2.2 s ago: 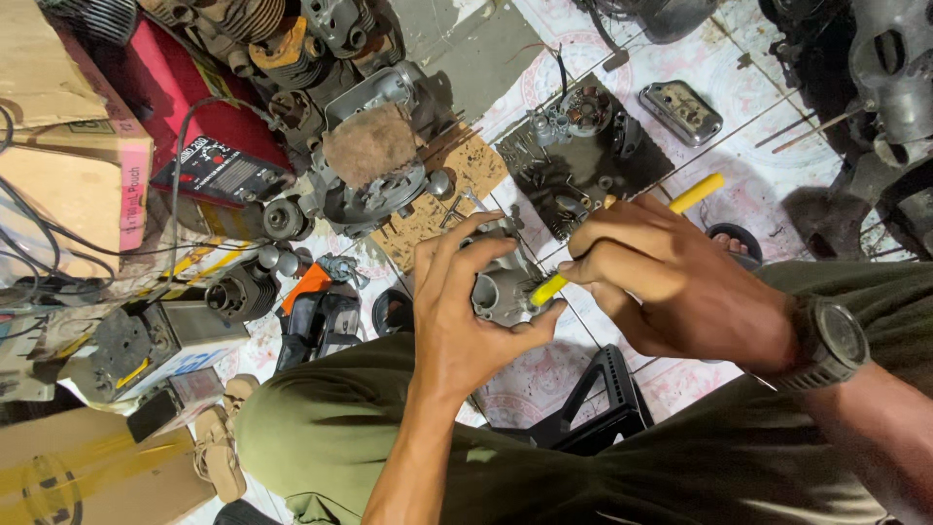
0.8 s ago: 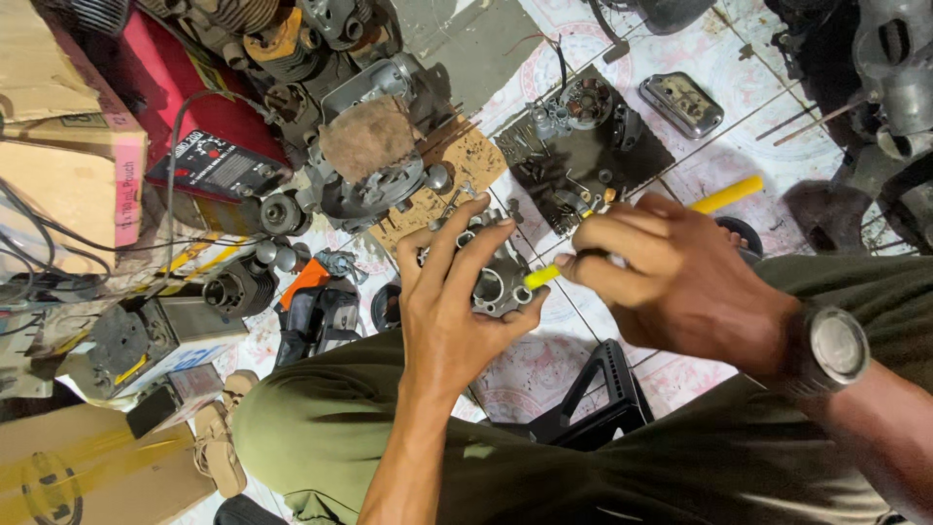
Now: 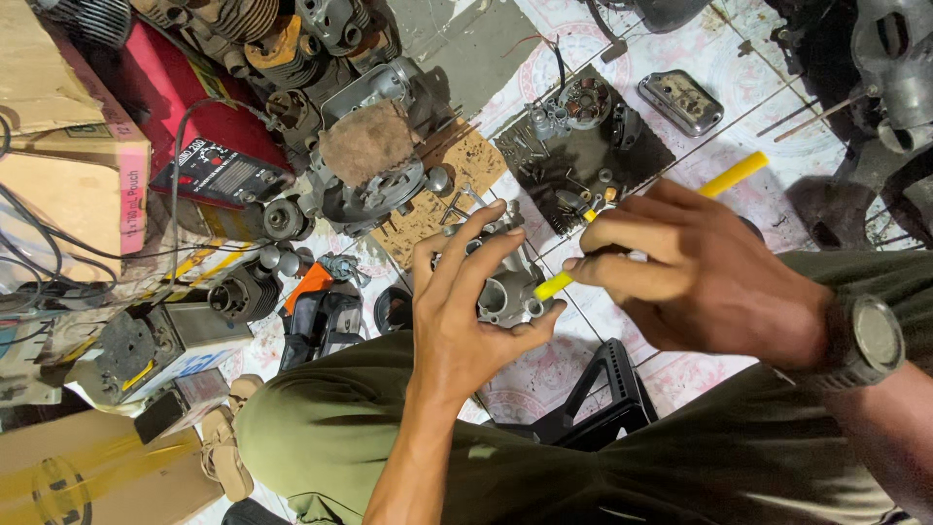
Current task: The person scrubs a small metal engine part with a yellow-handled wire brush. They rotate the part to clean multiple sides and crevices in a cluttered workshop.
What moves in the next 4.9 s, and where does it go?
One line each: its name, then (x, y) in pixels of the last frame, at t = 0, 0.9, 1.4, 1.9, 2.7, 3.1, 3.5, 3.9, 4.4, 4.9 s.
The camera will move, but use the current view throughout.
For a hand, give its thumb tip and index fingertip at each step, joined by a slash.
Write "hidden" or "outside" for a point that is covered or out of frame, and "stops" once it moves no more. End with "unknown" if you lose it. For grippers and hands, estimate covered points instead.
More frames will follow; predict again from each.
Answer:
small gray metal engine part: (491, 273) (497, 274) (489, 274) (492, 276) (487, 272) (489, 265) (489, 271) (492, 270) (495, 267) (472, 263)
yellow-handled wire brush: (650, 226) (672, 215) (646, 238) (679, 204) (662, 221) (653, 242) (652, 243) (656, 249) (664, 242) (624, 265)
left hand: (561, 298)/(522, 236) (563, 300)/(524, 242) (558, 289)/(522, 242) (558, 303)/(480, 238) (551, 310)/(464, 240) (551, 319)/(465, 229) (551, 320)/(467, 237) (553, 319)/(472, 235) (555, 319)/(475, 235) (539, 299)/(427, 241)
right hand: (608, 276)/(580, 278) (628, 273)/(598, 259) (610, 276)/(573, 285) (630, 242)/(620, 237) (617, 248)/(598, 256) (619, 263)/(590, 278) (626, 267)/(590, 280) (589, 268)/(601, 291) (617, 256)/(601, 277) (590, 284)/(601, 267)

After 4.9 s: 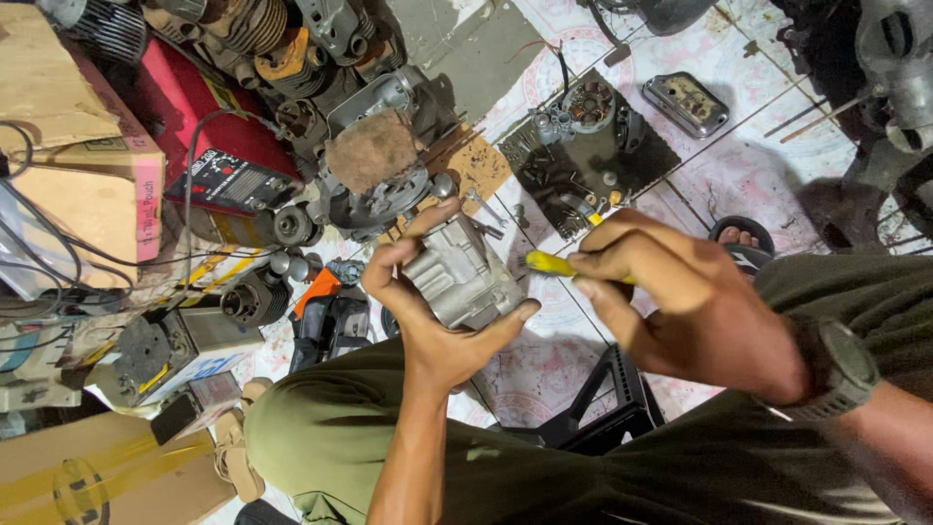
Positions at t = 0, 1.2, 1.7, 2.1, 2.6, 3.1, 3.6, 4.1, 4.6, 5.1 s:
small gray metal engine part: (461, 273) (441, 271) (433, 270) (411, 283) (424, 281) (395, 284) (439, 271) (431, 277) (427, 283) (418, 286)
yellow-handled wire brush: (612, 273) (552, 306) (552, 308) (561, 331) (552, 326) (560, 331) (551, 316) stops
left hand: (528, 307)/(417, 252) (451, 285)/(413, 245) (439, 281)/(401, 243) (411, 297)/(374, 259) (430, 300)/(391, 263) (382, 313)/(362, 260) (436, 284)/(418, 254) (409, 278)/(384, 228) (390, 291)/(394, 239) (376, 294)/(374, 249)
right hand: (580, 291)/(590, 275) (520, 296)/(552, 321) (526, 304)/(544, 319) (538, 318)/(548, 340) (532, 329)/(538, 343) (536, 323)/(536, 324) (530, 312)/(536, 324) (529, 316)/(535, 327) (530, 313)/(535, 322) (519, 311)/(531, 326)

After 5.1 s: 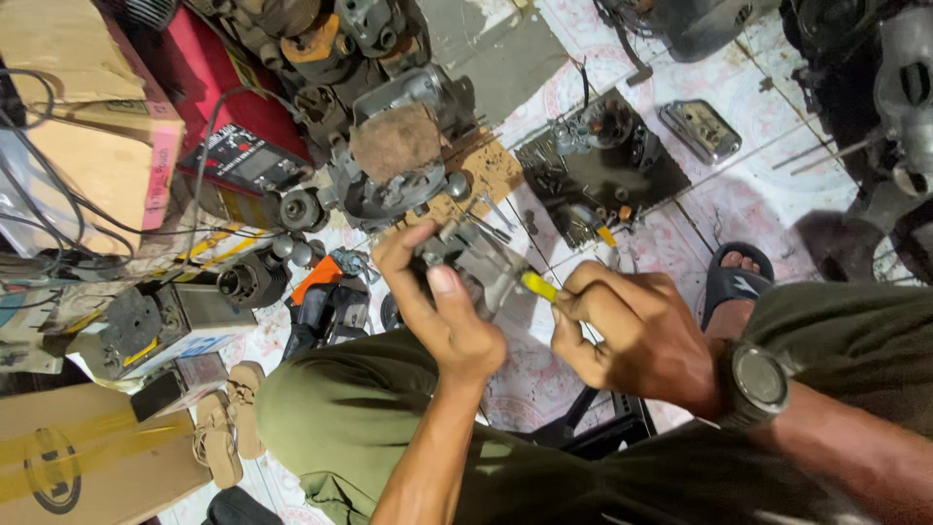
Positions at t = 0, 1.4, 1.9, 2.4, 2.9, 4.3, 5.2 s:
small gray metal engine part: (471, 268) (460, 267) (473, 273) (468, 272) (482, 269) (506, 268) (524, 276)
yellow-handled wire brush: (586, 314) (606, 309) (589, 320) (582, 310) (583, 311) (589, 301) (656, 250)
left hand: (432, 271)/(428, 228) (412, 272)/(406, 225) (431, 278)/(417, 231) (427, 285)/(411, 236) (437, 281)/(439, 216) (472, 264)/(480, 215) (574, 298)/(501, 213)
right hand: (560, 304)/(572, 320) (583, 302)/(593, 314) (562, 318)/(575, 325) (556, 309)/(575, 317) (563, 310)/(575, 323) (560, 293)/(570, 305) (604, 260)/(611, 263)

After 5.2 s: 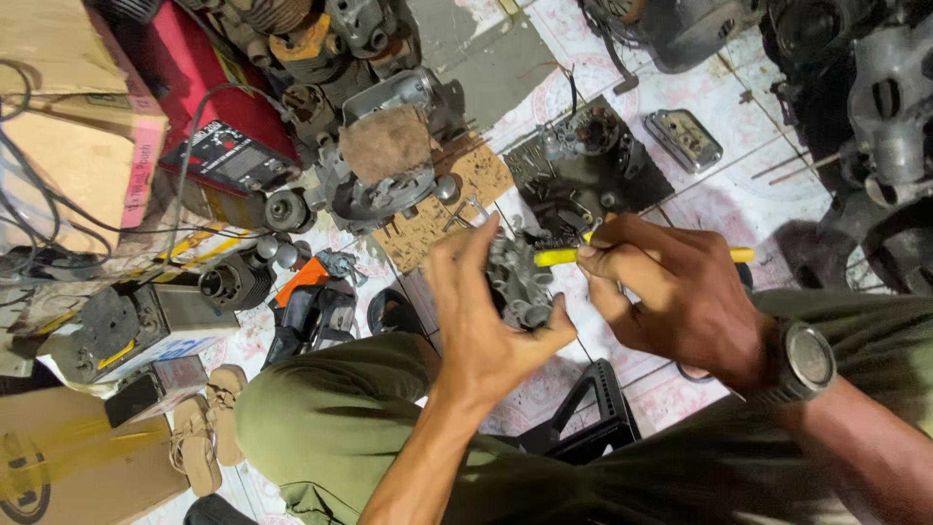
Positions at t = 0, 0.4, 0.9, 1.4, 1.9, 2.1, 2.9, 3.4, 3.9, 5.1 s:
yellow-handled wire brush: (643, 257) (672, 253) (647, 261) (672, 257) (650, 258) (647, 258) (650, 268) (631, 281) (659, 249) (647, 300)
left hand: (562, 304)/(491, 219) (546, 307)/(484, 223) (555, 309)/(495, 227) (550, 307)/(491, 224) (557, 310)/(497, 229) (550, 308)/(487, 222) (535, 305)/(491, 225) (537, 301)/(474, 220) (518, 290)/(474, 218) (513, 275)/(481, 215)
right hand: (592, 266)/(599, 269) (621, 264)/(630, 264) (594, 276)/(600, 275) (620, 273)/(620, 267) (606, 277)/(603, 265) (601, 275)/(611, 259) (619, 278)/(616, 257) (607, 284)/(604, 272) (639, 263)/(643, 243) (593, 301)/(592, 317)

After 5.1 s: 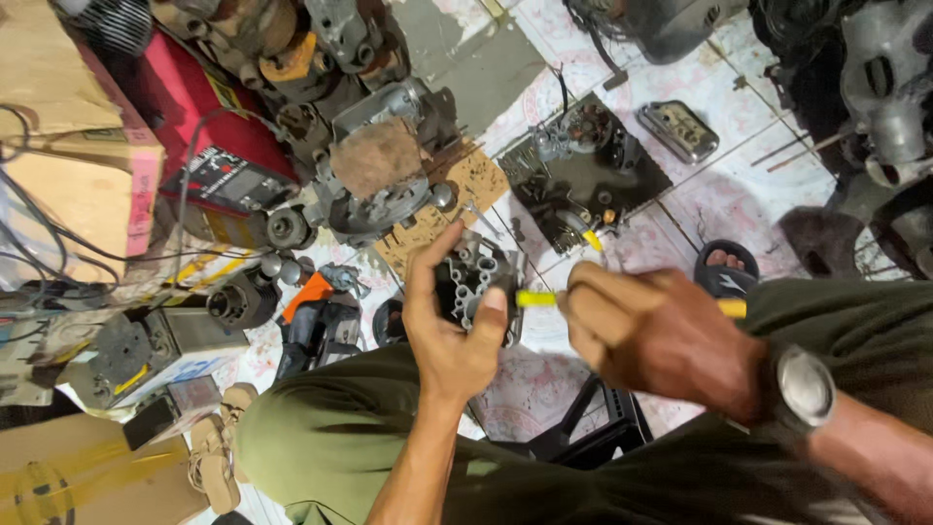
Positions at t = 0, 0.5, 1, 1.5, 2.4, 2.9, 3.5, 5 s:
yellow-handled wire brush: (631, 303) (619, 267) (632, 294) (625, 298) (624, 245) (621, 251) (606, 268) (633, 286)
left hand: (491, 286)/(458, 227) (469, 289)/(451, 231) (481, 288)/(459, 229) (479, 278)/(459, 220) (479, 267)/(488, 239) (485, 268)/(488, 235) (490, 267)/(488, 238) (472, 260)/(449, 225)
right hand: (577, 306)/(578, 322) (600, 275)/(595, 249) (576, 293)/(585, 306) (590, 305)/(581, 331) (585, 303)/(557, 286) (574, 297)/(551, 292) (572, 296)/(547, 311) (576, 284)/(559, 282)

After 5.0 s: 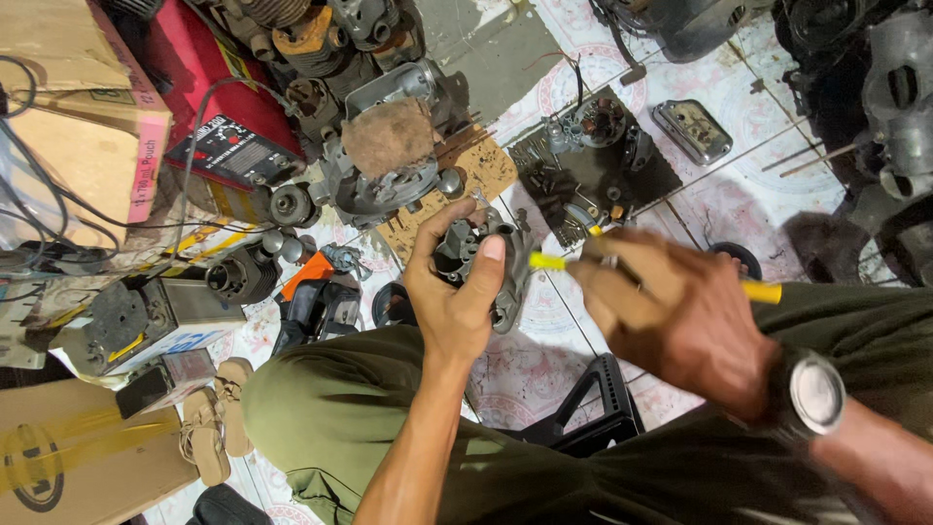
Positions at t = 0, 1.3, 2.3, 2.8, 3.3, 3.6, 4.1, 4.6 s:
small gray metal engine part: (484, 267) (488, 267) (503, 271) (506, 277) (512, 281) (514, 280) (512, 279) (519, 284)
yellow-handled wire brush: (655, 277) (642, 253) (648, 287) (638, 276) (648, 266) (649, 273) (651, 276) (664, 271)
left hand: (494, 241)/(470, 205) (469, 248)/(466, 195) (477, 238)/(496, 202) (484, 237)/(508, 207) (500, 237)/(518, 217) (502, 235)/(518, 215) (494, 235)/(514, 215) (500, 224)/(546, 236)
right hand: (595, 272)/(580, 268) (623, 253)/(622, 238) (581, 295)/(565, 295) (581, 294)/(562, 284) (584, 273)/(581, 289) (588, 286)/(587, 299) (586, 289)/(599, 306) (593, 290)/(594, 296)

